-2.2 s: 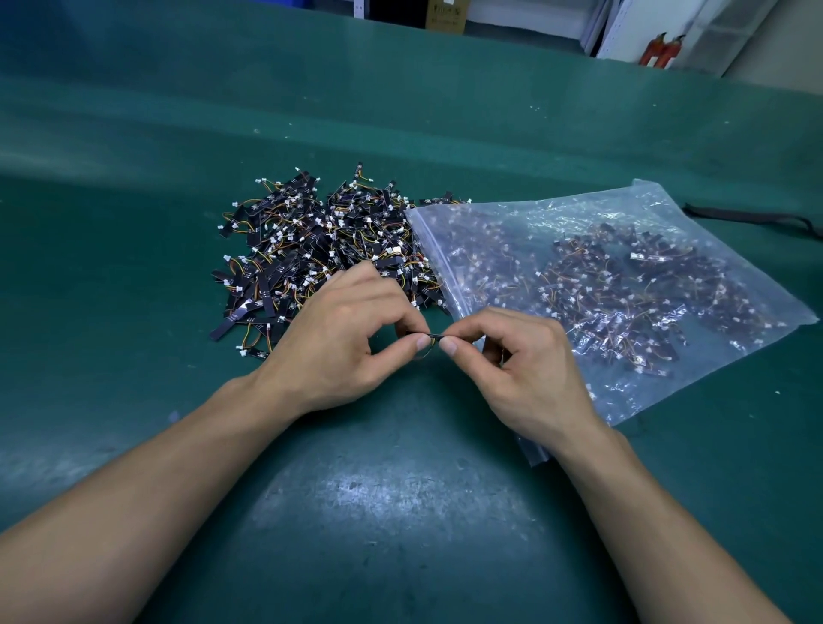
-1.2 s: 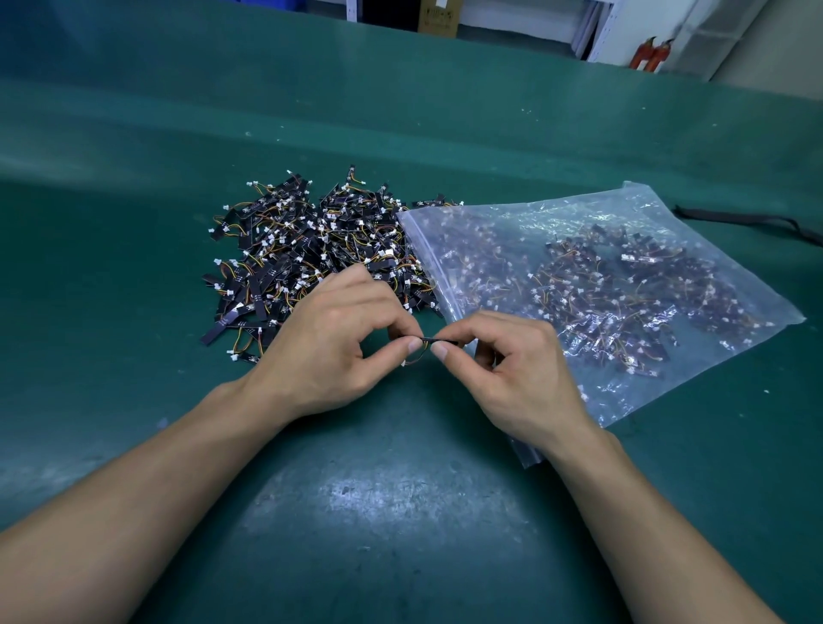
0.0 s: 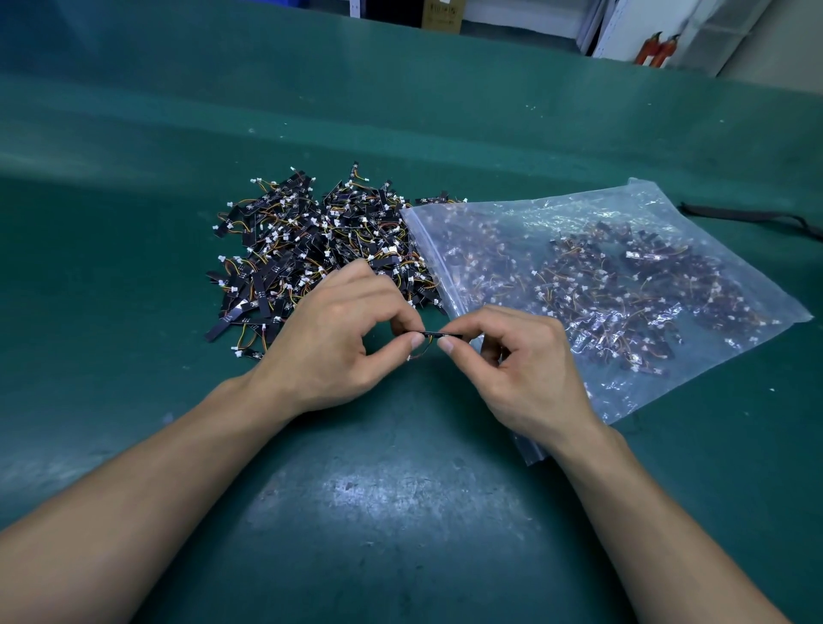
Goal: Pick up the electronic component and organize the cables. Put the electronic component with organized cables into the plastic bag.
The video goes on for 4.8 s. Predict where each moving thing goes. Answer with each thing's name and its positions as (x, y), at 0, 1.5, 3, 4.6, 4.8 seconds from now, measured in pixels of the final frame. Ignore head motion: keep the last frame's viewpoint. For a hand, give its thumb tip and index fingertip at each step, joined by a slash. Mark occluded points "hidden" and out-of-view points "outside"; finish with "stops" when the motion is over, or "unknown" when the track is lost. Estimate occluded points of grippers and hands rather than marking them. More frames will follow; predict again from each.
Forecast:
clear zip bag of components: (594, 291) (594, 291) (594, 291) (630, 285) (626, 287)
right hand: (445, 338)/(445, 341) (439, 345)/(439, 335) (446, 343)/(445, 337) (537, 291)/(532, 287) (531, 293)/(527, 288)

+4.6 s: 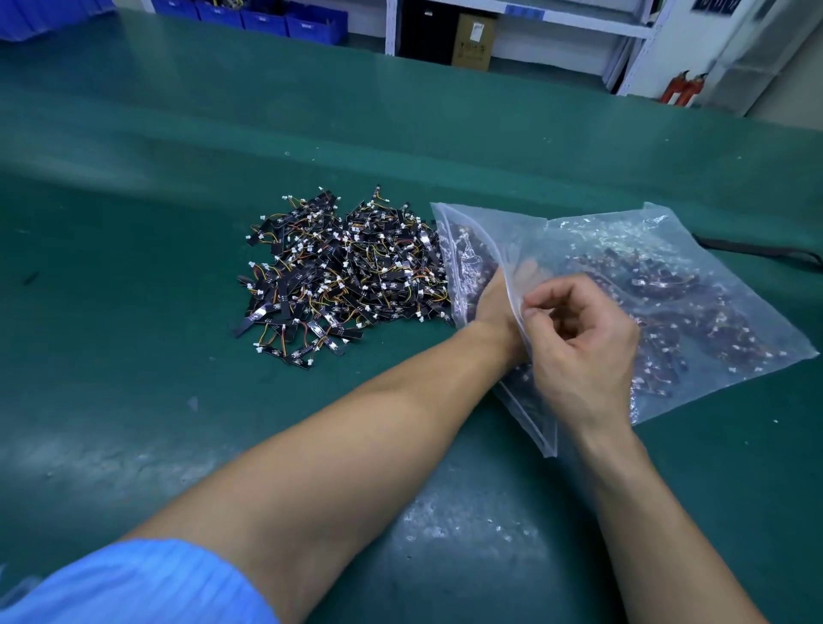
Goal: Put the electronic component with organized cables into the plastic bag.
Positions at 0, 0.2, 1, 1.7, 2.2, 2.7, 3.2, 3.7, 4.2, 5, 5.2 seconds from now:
clear zip bag of components: (617, 304) (613, 305) (578, 308) stops
right hand: (534, 307)/(528, 301) (528, 308)/(524, 303) (468, 346)/(473, 350) (469, 346)/(474, 350) (471, 341)/(476, 345) (434, 350)/(436, 361) (447, 343)/(444, 365) (440, 343)/(437, 363) (432, 357)/(430, 375) (446, 338)/(442, 343) (447, 336)/(444, 338)

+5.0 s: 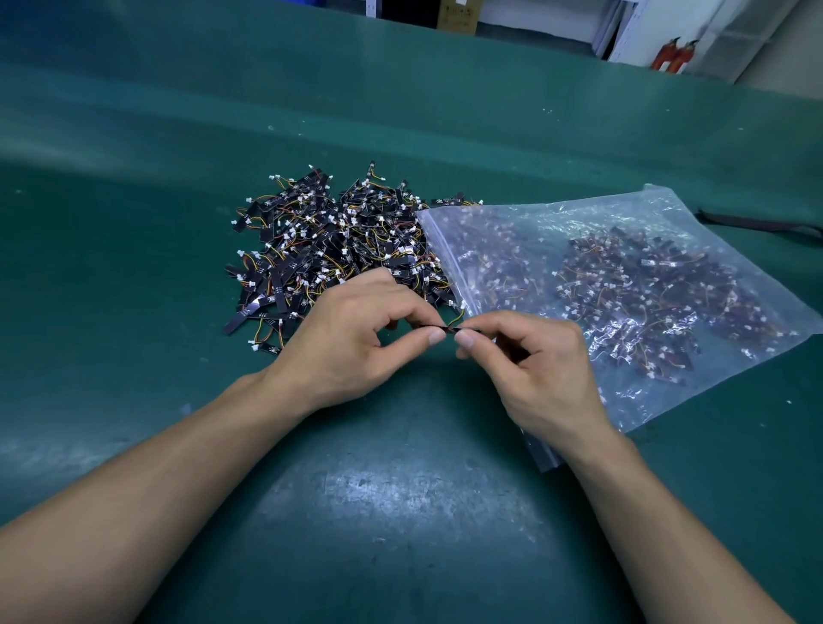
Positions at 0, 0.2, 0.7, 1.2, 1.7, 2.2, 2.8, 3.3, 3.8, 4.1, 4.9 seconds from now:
right hand: (461, 331)/(456, 336) (462, 328)/(458, 331) (466, 331)/(466, 331) (462, 332)/(465, 331) (460, 334)/(466, 330) (456, 337)/(463, 324) (461, 336)/(465, 332) (460, 337)/(465, 322) (464, 332)/(469, 336) stops

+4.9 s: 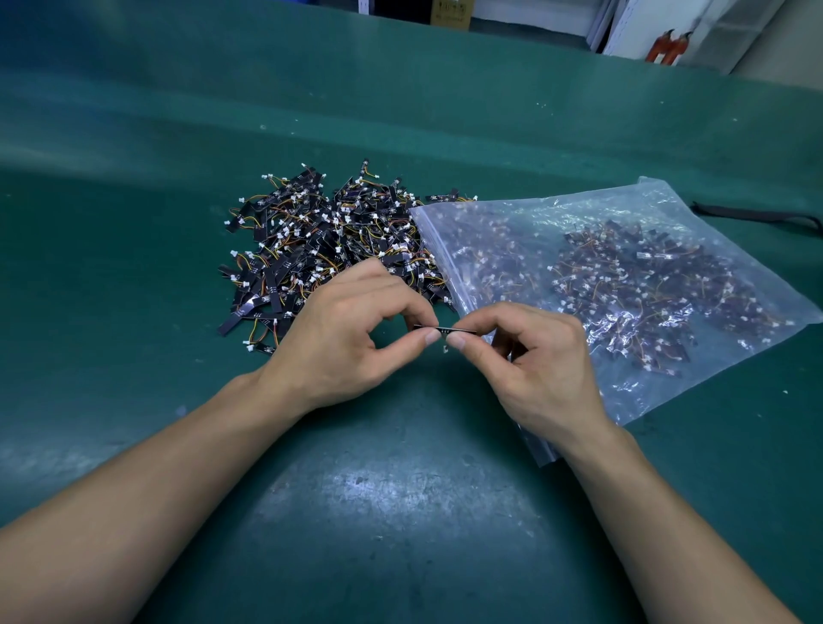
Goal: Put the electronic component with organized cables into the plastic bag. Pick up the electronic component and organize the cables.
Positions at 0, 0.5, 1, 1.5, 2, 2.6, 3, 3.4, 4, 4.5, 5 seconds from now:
black electronic component with wires: (444, 329) (442, 325) (445, 332) (443, 329) (443, 331) (442, 331) (442, 330) (441, 331) (440, 325) (438, 312) hidden
clear zip bag of components: (604, 289) (604, 289) (604, 289) (604, 289) (604, 289) (604, 289) (604, 289) (604, 289) (604, 289) (624, 295) (644, 298)
left hand: (433, 325)/(423, 324) (432, 324)/(421, 323) (434, 327)/(425, 330) (425, 324)/(419, 327) (427, 322)/(421, 327) (432, 326)/(422, 327) (428, 326)/(420, 325) (428, 325)/(420, 326) (420, 319)/(412, 324) (422, 306)/(418, 312) (518, 303)/(521, 304)
right hand: (454, 332)/(459, 335) (458, 320)/(454, 332) (460, 331)/(456, 331) (457, 329)/(458, 336) (452, 335)/(456, 331) (457, 328)/(461, 332) (453, 330)/(459, 336) (451, 332)/(457, 335) (465, 341)/(472, 328) (510, 324)/(503, 315) (539, 302)/(530, 289)

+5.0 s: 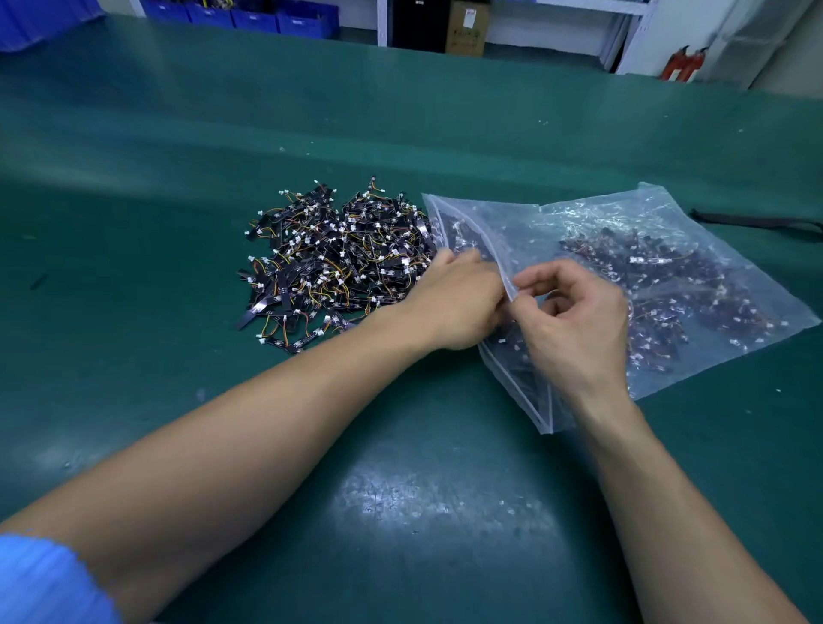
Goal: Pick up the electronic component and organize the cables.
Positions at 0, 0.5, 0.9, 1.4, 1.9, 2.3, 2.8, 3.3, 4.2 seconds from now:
black electronic component with wires: hidden hidden hidden hidden (412, 312) (430, 323) stops
clear zip bag of components: (610, 289) (602, 285) (584, 289) (569, 285) (576, 285) stops
left hand: (507, 302)/(509, 303) (506, 290)/(511, 276) (386, 284)/(379, 276) (369, 267)/(363, 269) (406, 293)/(402, 295) (410, 311)/(410, 312) (417, 325)/(412, 328) stops
right hand: (521, 298)/(512, 285) (517, 301)/(506, 288) (476, 320)/(475, 319) (467, 320)/(461, 318) (429, 333)/(434, 318) (450, 321)/(445, 328) (436, 329)/(437, 337) stops

